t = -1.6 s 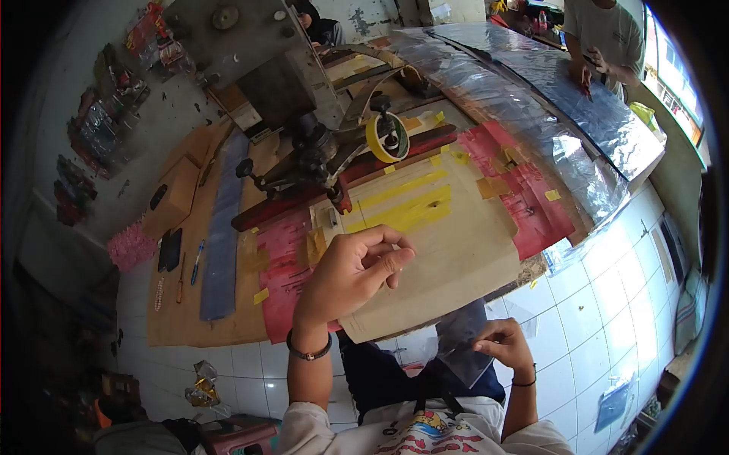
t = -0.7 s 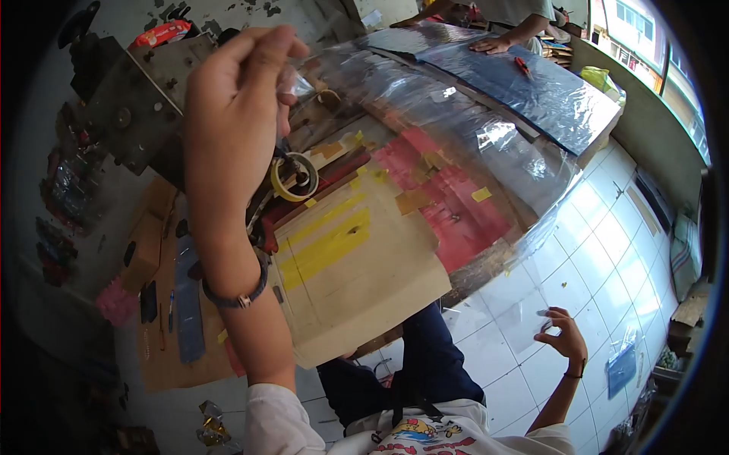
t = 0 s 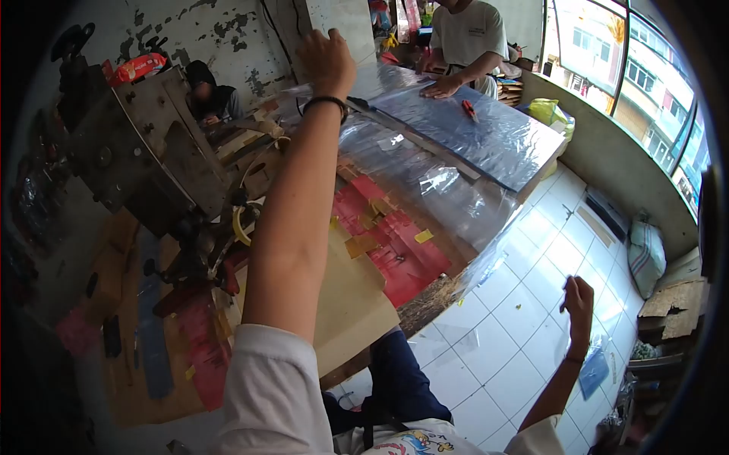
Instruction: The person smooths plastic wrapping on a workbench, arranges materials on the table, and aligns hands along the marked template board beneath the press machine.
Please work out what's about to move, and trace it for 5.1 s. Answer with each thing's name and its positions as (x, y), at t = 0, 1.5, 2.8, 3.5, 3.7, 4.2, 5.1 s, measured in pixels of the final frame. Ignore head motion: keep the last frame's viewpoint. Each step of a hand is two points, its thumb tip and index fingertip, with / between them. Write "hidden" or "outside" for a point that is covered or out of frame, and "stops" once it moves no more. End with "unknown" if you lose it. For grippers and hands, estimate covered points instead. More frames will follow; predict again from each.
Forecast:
clear plastic sleeve: (461, 193) (389, 153) (383, 159) (386, 154) (387, 152) (379, 148) (355, 176)
left hand: (345, 36)/(331, 34) (407, 165)/(388, 152) (389, 151)/(351, 141) (395, 158)/(368, 144) (396, 159)/(369, 144) (451, 191)/(447, 180) (180, 421)/(175, 416)
right hand: (569, 277)/(561, 293) (404, 148)/(413, 145) (364, 133)/(367, 126) (371, 137)/(375, 126) (369, 138)/(372, 123) (371, 140)/(373, 131) (385, 310)/(377, 306)

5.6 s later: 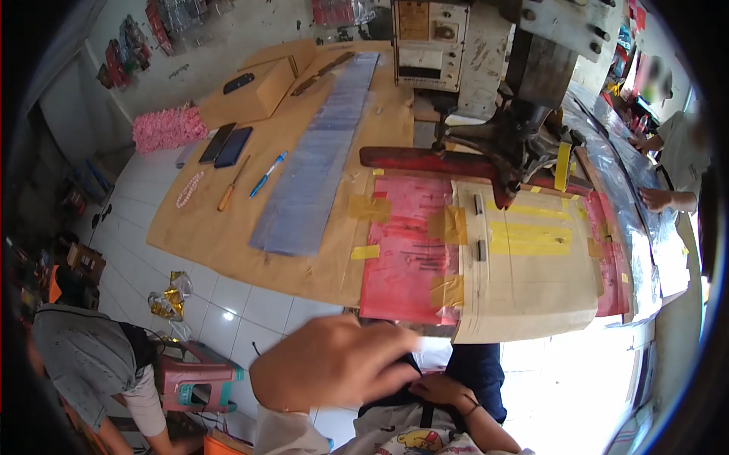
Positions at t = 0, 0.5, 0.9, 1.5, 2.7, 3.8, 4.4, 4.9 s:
blue pen: (269, 174) (269, 174) (269, 174) (267, 170) (182, 201) hidden hidden hidden
left hand: (406, 370)/(407, 353) (443, 415)/(440, 431) (409, 407)/(409, 428) (263, 178)/(253, 175) (175, 217)/(171, 219) outside outside (329, 206)/(300, 181)
right hand: (409, 390)/(414, 389) (399, 391)/(410, 391) (401, 394)/(411, 395) (400, 393)/(409, 394) (395, 397)/(401, 397) (394, 392)/(396, 390) (403, 386)/(406, 389) (392, 398)/(397, 396)

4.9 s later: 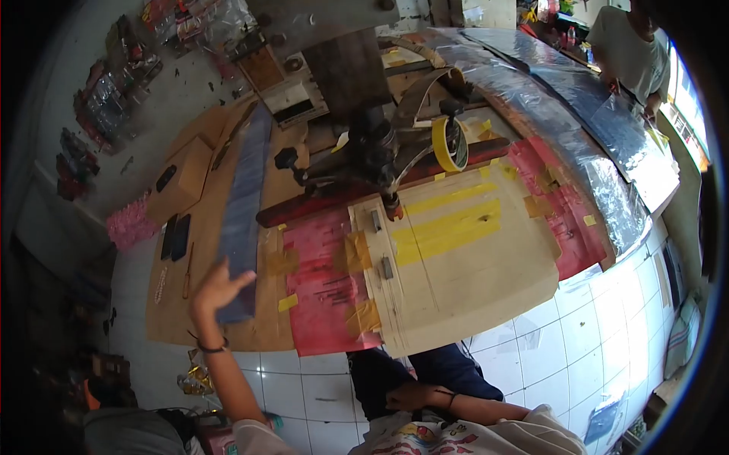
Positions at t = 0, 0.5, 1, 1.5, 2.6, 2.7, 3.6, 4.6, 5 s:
clear plastic strip: hidden (240, 234) (237, 231) (239, 230) (238, 235) (236, 232) (225, 222) (236, 216) (176, 169)
left hand: (250, 273)/(227, 257) (230, 275)/(233, 273) (229, 272)/(223, 278) (225, 275)/(223, 277) (232, 306)/(216, 306) (227, 303)/(209, 301) (189, 260)/(186, 262) (239, 270)/(220, 277) (69, 134)/(64, 156)
right hand: (386, 409)/(393, 405) (390, 404)/(393, 403) (396, 383)/(395, 381) (381, 383)/(383, 381) (377, 385)/(379, 382) (379, 384)/(380, 381) (383, 383)/(384, 377) (245, 336)/(237, 309) (244, 335)/(237, 308)

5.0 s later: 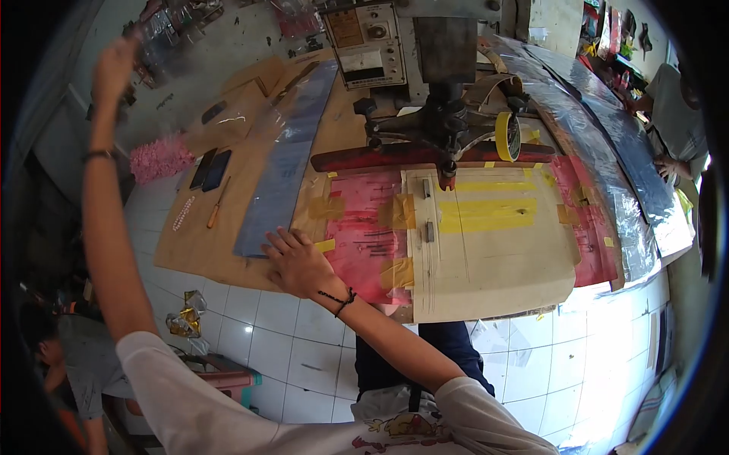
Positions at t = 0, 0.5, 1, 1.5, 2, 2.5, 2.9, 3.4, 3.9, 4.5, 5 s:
clear plastic strip: (239, 97) (179, 113) (134, 176) (129, 131) (245, 224) (224, 228) (237, 257) (255, 242) (315, 239) (350, 260) (404, 214)
right hand: (267, 273)/(266, 244) (268, 272)/(266, 243) (266, 272)/(263, 239) (259, 192)/(260, 188) (274, 179)/(273, 176) (262, 157)/(272, 140) (270, 168)/(274, 137) (268, 399)/(252, 352) (366, 352)/(350, 327) (406, 346)/(402, 342) (537, 219)/(526, 222)

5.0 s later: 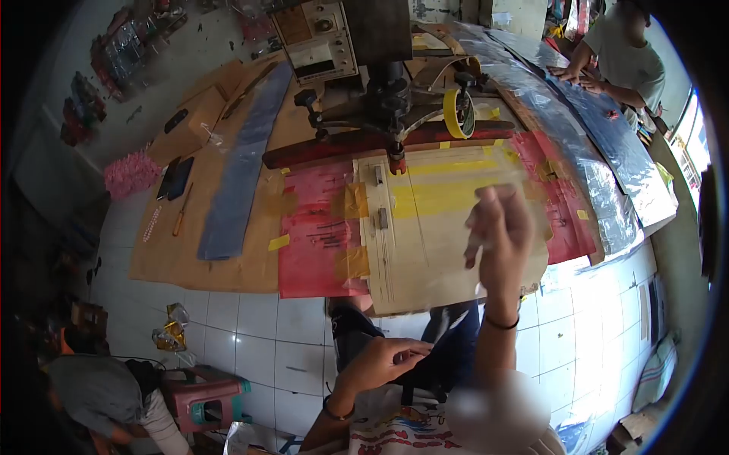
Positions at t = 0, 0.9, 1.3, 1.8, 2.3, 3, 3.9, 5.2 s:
clear plastic strip: (342, 199) (345, 195) (352, 194) (351, 190) (359, 183) (368, 192) stops
left hand: (420, 361)/(429, 349) (390, 321)/(382, 315) (417, 339)/(433, 324) (442, 246)/(418, 192) (422, 227)/(403, 182) (414, 221)/(397, 172) (414, 219)/(397, 175) (407, 220)/(382, 173)
right hand: (488, 191)/(478, 196) (475, 202)/(474, 187) (455, 213)/(452, 189) (429, 220)/(428, 175) (436, 210)/(426, 179) (438, 231)/(427, 180) (431, 223)/(423, 178) (437, 218)/(424, 180)

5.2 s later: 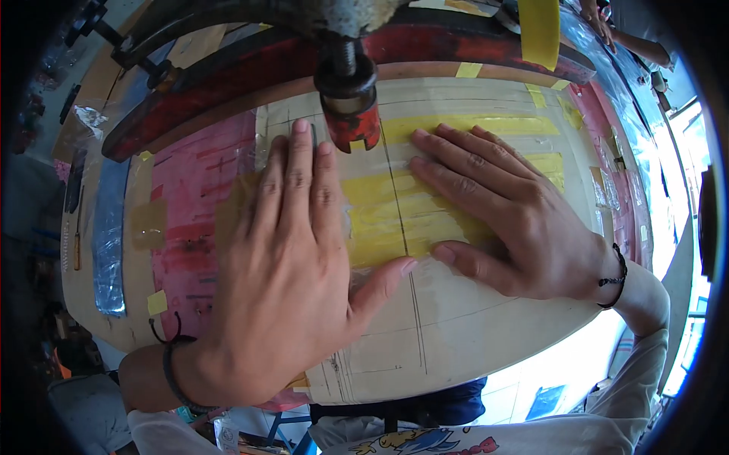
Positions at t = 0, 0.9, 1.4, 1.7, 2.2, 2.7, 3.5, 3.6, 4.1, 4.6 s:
clear plastic strip: (290, 199) (280, 192) (290, 193) (291, 191) (279, 192) (277, 194) (284, 202) (273, 206) (279, 197) (277, 200)
left hand: (383, 258)/(315, 147) (380, 252)/(300, 145) (380, 256)/(312, 144) (382, 257)/(329, 143) (381, 263)/(316, 159) (385, 259)/(308, 157) (368, 270)/(307, 143) (345, 292)/(302, 140) (334, 309)/(305, 137) (344, 301)/(308, 139)
right hand: (450, 251)/(425, 159) (445, 256)/(425, 166) (445, 256)/(420, 164) (444, 259)/(423, 167) (449, 254)/(424, 166) (448, 249)/(426, 167) (452, 249)/(428, 175) unknown

